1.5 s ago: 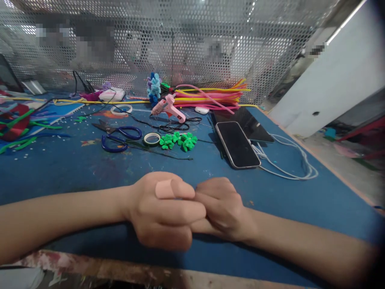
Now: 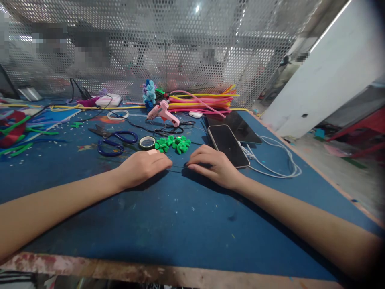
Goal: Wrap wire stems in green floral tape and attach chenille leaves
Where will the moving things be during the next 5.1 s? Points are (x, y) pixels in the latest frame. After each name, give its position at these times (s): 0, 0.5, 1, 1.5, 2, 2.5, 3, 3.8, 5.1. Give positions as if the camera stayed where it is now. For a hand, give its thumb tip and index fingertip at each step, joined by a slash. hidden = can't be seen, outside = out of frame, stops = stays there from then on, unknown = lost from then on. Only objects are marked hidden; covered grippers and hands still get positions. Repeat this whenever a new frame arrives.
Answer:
smartphone with light-edged case: (228, 145) (228, 145) (228, 145) (228, 145) (228, 145) (228, 145) (228, 145) (251, 138) (258, 140)
single green wrapped stem: (162, 165) (163, 164) (159, 167) (158, 165) (183, 140) (183, 136) (179, 139) (210, 159) (205, 141)
left hand: (166, 167)/(170, 167) (169, 166)/(170, 165) (174, 171)/(176, 168) (178, 166)/(182, 166) (164, 148)/(165, 152) (161, 140)/(161, 141) (160, 141)/(158, 137) (214, 141)/(213, 142) (190, 130)/(187, 129)
right hand: (190, 167)/(187, 168) (189, 169)/(186, 166) (184, 170)/(183, 167) (188, 162)/(189, 165) (216, 133)/(215, 135) (240, 112)/(231, 124) (243, 114)/(244, 121) (233, 132)/(233, 127) unknown

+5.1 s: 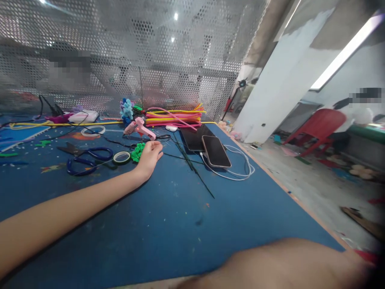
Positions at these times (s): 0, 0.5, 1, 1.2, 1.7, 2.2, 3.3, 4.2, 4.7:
bunch of green wrapped stems: (188, 159) (188, 159) (188, 159) (184, 157) (209, 162) (218, 93) (180, 116) (173, 139) (175, 137)
left hand: (162, 145)/(160, 144) (164, 146)/(162, 145) (160, 142)/(157, 142) (152, 137)/(154, 141) (149, 136)/(151, 140) (167, 143)/(164, 139) (172, 144)/(176, 149) (175, 149)/(175, 157) (175, 150)/(177, 156)

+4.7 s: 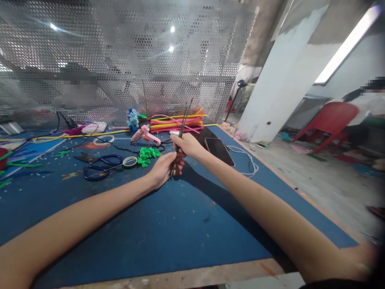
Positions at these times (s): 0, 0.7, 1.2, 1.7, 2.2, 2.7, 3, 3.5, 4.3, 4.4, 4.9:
left hand: (180, 152)/(183, 158) (179, 153)/(183, 156) (178, 153)/(177, 156) (177, 154)/(174, 156) (182, 157)/(178, 158) (180, 156)/(182, 157) (178, 157)/(184, 157) (181, 158)/(178, 159) stops
right hand: (171, 136)/(175, 149) (172, 137)/(177, 148) (168, 137)/(174, 146) (166, 138)/(175, 150) (164, 148)/(175, 158) (165, 143)/(178, 152) (168, 137)/(179, 148) (167, 140)/(181, 149) (168, 139)/(181, 148) (168, 139)/(181, 147) (169, 144)/(182, 148)

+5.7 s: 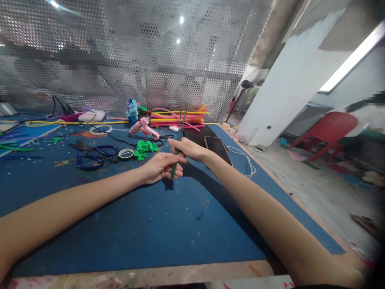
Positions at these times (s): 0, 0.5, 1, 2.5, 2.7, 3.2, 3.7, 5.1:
bunch of green wrapped stems: (179, 144) (181, 151) (181, 159) (179, 163) (180, 164) (179, 163) (178, 163) (189, 154)
left hand: (181, 157)/(183, 161) (186, 162)/(188, 164) (186, 164)/(189, 165) (189, 169)/(185, 171) (189, 170)/(187, 171) (189, 170)/(186, 171) (186, 162)/(187, 165) (181, 158)/(185, 156)
right hand: (167, 139)/(178, 155) (169, 137)/(181, 153) (171, 135)/(183, 154) (166, 142)/(179, 156) (166, 143)/(179, 156) (166, 144)/(178, 157) (167, 144)/(180, 155) (180, 140)/(182, 145)

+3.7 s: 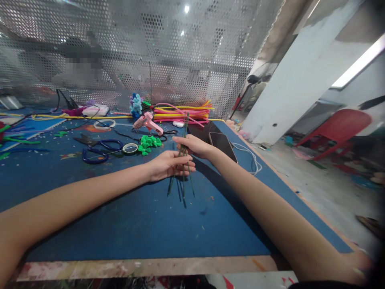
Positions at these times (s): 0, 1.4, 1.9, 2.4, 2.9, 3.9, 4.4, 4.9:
bunch of green wrapped stems: (183, 158) (193, 150) (185, 152) (178, 153) stops
thin bare metal wire: (111, 153) (111, 153) (111, 153) (105, 154) (120, 117) (154, 143) (169, 154) (197, 140)
left hand: (191, 157)/(191, 160) (185, 153)/(189, 151) (197, 203)/(204, 196) (157, 216)/(175, 202) (156, 212)/(169, 203) (133, 153)/(136, 151) stops
right hand: (171, 138)/(185, 150) (184, 135)/(186, 140) (183, 137)/(188, 141) (134, 145)/(133, 148) (133, 112)/(131, 114) (146, 155)/(148, 158) (187, 174)/(196, 179) (213, 150)/(221, 153)

